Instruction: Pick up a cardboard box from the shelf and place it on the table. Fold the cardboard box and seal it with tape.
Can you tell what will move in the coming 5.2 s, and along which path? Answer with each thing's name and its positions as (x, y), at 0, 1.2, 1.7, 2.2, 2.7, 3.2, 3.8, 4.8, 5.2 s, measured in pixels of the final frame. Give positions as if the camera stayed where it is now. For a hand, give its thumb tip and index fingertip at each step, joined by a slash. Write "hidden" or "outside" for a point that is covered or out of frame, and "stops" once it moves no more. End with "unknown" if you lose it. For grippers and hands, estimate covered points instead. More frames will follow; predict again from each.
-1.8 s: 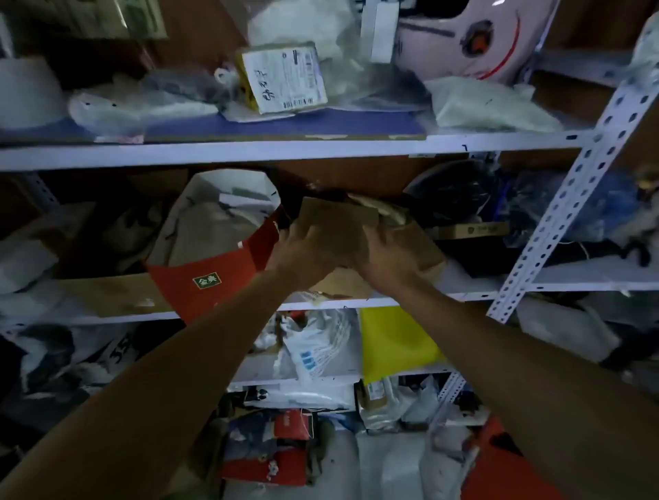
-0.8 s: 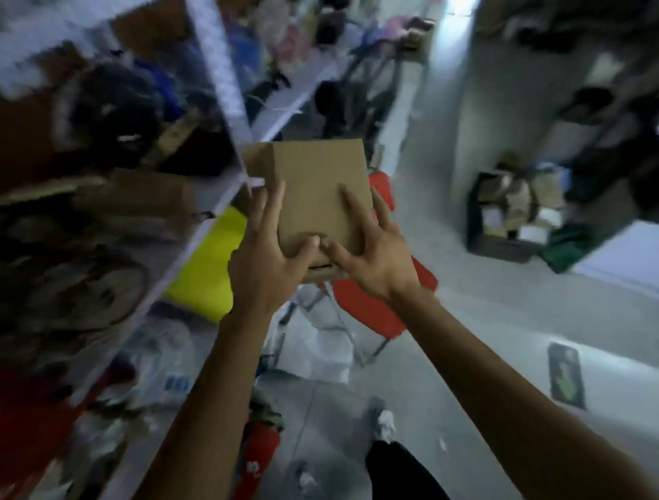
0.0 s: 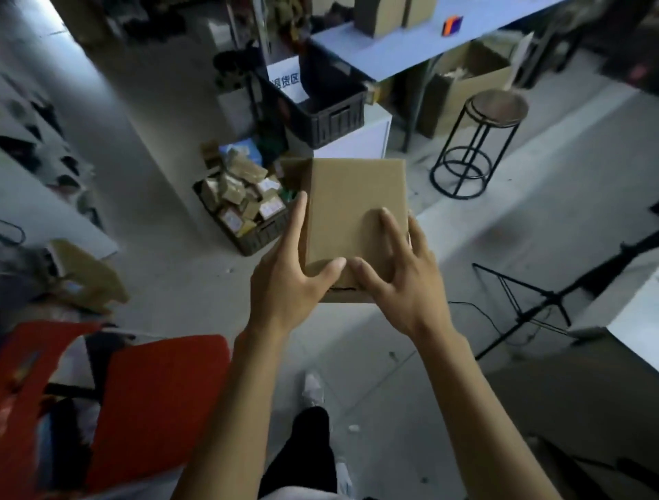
brown cardboard box: (354, 222) outside outside outside outside outside outside outside (416, 3)
left hand: (342, 258)/(299, 188) (445, 36)/outside (446, 2)/outside outside outside outside outside (417, 5)/(414, 2) (420, 18)/(400, 11)
right hand: (356, 259)/(387, 208) (455, 30)/(479, 11) (451, 2)/outside outside outside outside outside outside (432, 14)/(422, 10)

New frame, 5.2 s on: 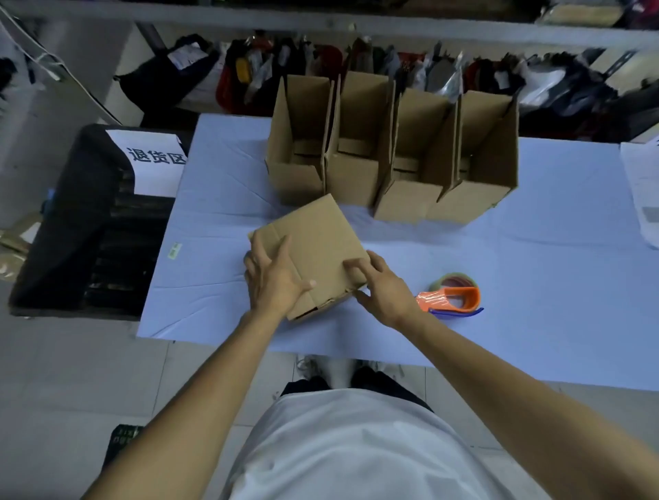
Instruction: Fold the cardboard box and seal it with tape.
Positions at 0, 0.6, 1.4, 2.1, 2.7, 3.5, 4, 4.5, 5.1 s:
brown cardboard box: (311, 256) (318, 282) (347, 265) (346, 265) stops
orange and blue tape dispenser: (451, 298) (451, 298) (432, 289) (424, 259) (429, 257) (416, 261) (425, 289) (436, 268) (417, 270)
left hand: (315, 282)/(284, 234) (330, 283)/(289, 232) (382, 275)/(386, 256) (399, 240)/(409, 245) (372, 247)/(373, 243) (387, 255)/(391, 257) (393, 258)/(398, 261) (404, 250)/(403, 262) (368, 256)/(371, 267)
right hand: (356, 292)/(348, 261) (353, 285)/(372, 243) (444, 301)/(435, 271) (424, 283)/(438, 248) (434, 279)/(436, 234) (427, 280)/(426, 240) (429, 296)/(426, 284) (443, 286)/(447, 246) (426, 290)/(427, 245)

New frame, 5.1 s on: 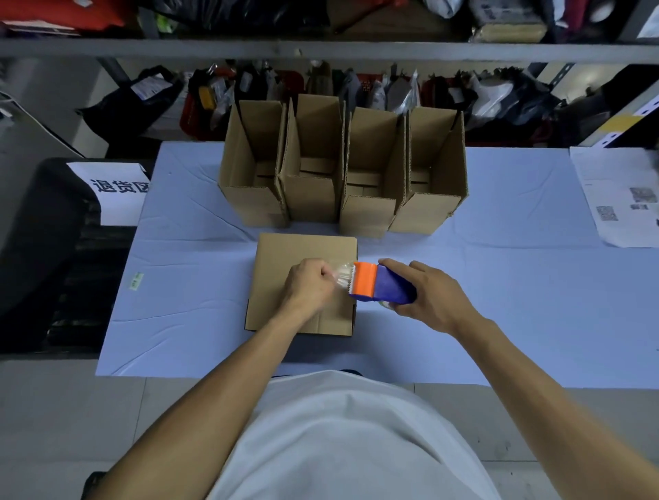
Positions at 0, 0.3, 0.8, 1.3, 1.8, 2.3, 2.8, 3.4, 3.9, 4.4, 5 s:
orange and blue tape dispenser: (381, 283) (400, 284) (405, 284) (393, 289) (384, 290) (406, 298) (390, 295) (385, 296) (384, 294) (395, 296) (411, 298)
left hand: (328, 274)/(330, 285) (332, 274)/(336, 286) (318, 275)/(327, 285) (329, 278)/(311, 276) (349, 288)/(354, 287) (359, 286)/(360, 294) (353, 284)/(357, 295) (355, 293)/(366, 294) (348, 294)/(362, 301) (317, 292)/(329, 295) (319, 289)/(319, 294)
right hand: (387, 304)/(385, 258) (403, 307)/(400, 262) (409, 303)/(406, 259) (404, 306)/(394, 267) (400, 310)/(386, 277) (419, 313)/(411, 290) (392, 317)/(391, 274) (386, 318)/(387, 272) (384, 316)/(384, 269) (398, 315)/(394, 272) (418, 317)/(412, 278)

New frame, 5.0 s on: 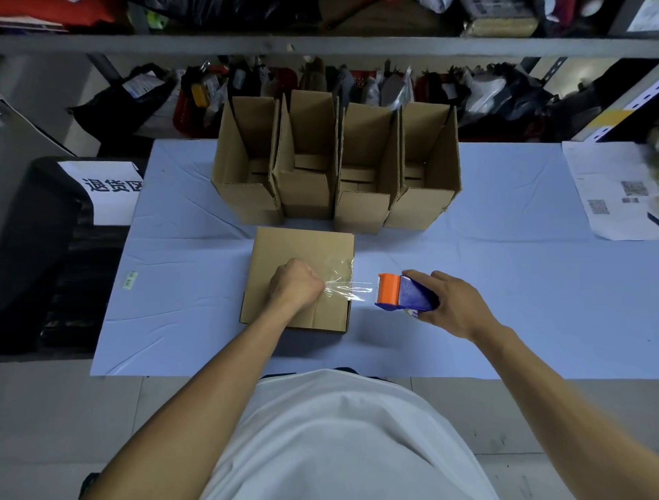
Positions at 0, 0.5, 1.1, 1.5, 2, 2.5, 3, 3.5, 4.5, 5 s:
brown cardboard box: (298, 279) (308, 278) (300, 280) (300, 280) (274, 266) (264, 306) (252, 311) (246, 297) (301, 289) (307, 293)
orange and blue tape dispenser: (406, 293) (389, 296) (393, 309) (402, 279) (385, 297) stops
left hand: (314, 285)/(314, 289) (352, 287)/(357, 291) (342, 290)/(349, 290) (354, 295)/(354, 302) (318, 302)/(267, 267) (240, 304)/(239, 291) (229, 288)/(232, 273) (227, 281)/(222, 258) (294, 253)/(296, 246) (295, 257)/(300, 254)
right hand: (413, 311)/(406, 272) (400, 312)/(389, 274) (396, 318)/(388, 302) (402, 303)/(417, 268) (330, 269)/(335, 244) (288, 292)/(288, 262) (247, 276)/(247, 272) (239, 265)/(242, 253) (301, 254)/(294, 253) (307, 257)/(303, 258)

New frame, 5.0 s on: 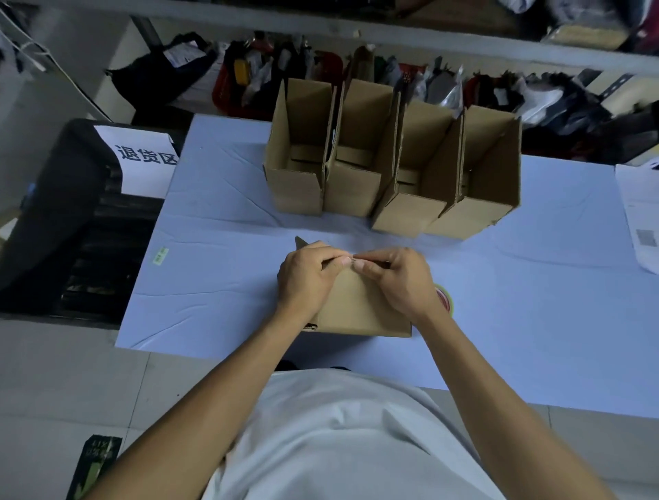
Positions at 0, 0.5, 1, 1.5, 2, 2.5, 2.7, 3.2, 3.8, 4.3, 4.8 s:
brown cardboard box: (353, 296) (353, 299) (359, 301) (359, 295) (349, 297) (346, 324) (347, 319) (341, 322) (332, 315) (331, 280) (323, 313)
left hand: (345, 257)/(349, 254) (346, 267)/(350, 257) (344, 256)/(347, 257) (347, 253)/(343, 246) (345, 298)/(330, 239) (358, 295)/(345, 285) (360, 293)/(345, 275) (359, 292)/(321, 290) (318, 287)/(283, 275) (302, 265)/(260, 237) (321, 294)/(292, 251)
right hand: (357, 259)/(352, 258) (364, 260)/(364, 263) (365, 259)/(363, 263) (366, 255)/(365, 260) (357, 286)/(359, 256) (348, 286)/(341, 289) (351, 283)/(343, 278) (349, 284)/(344, 285) (345, 357)/(348, 268) (380, 273)/(379, 247) (350, 292)/(345, 276)

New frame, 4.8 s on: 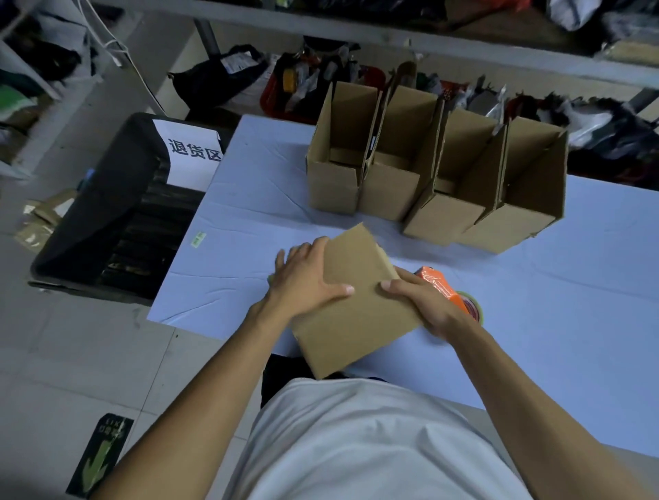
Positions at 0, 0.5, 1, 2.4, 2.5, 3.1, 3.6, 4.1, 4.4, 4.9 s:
brown cardboard box: (352, 301) (341, 280) (343, 272) (366, 272) stops
orange and blue tape dispenser: (449, 295) (449, 295) (449, 295) (516, 249) (517, 248) (502, 249) (502, 264) (494, 267) (494, 268) (484, 271)
left hand: (350, 285)/(325, 242) (303, 275)/(305, 279) (349, 277)/(321, 223) (430, 246)/(435, 259) (429, 248)/(436, 257) (413, 255)/(417, 258) (396, 261)/(396, 265) (394, 262)/(392, 269) (391, 262)/(391, 268) (403, 272)/(416, 276)
right hand: (380, 285)/(375, 272) (355, 318)/(369, 267) (380, 301)/(381, 254) (450, 303)/(468, 262) (450, 303)/(467, 262) (448, 301)/(461, 255) (470, 314)/(468, 266) (467, 315)/(462, 271) (468, 316)/(462, 272) (460, 314)/(453, 274)

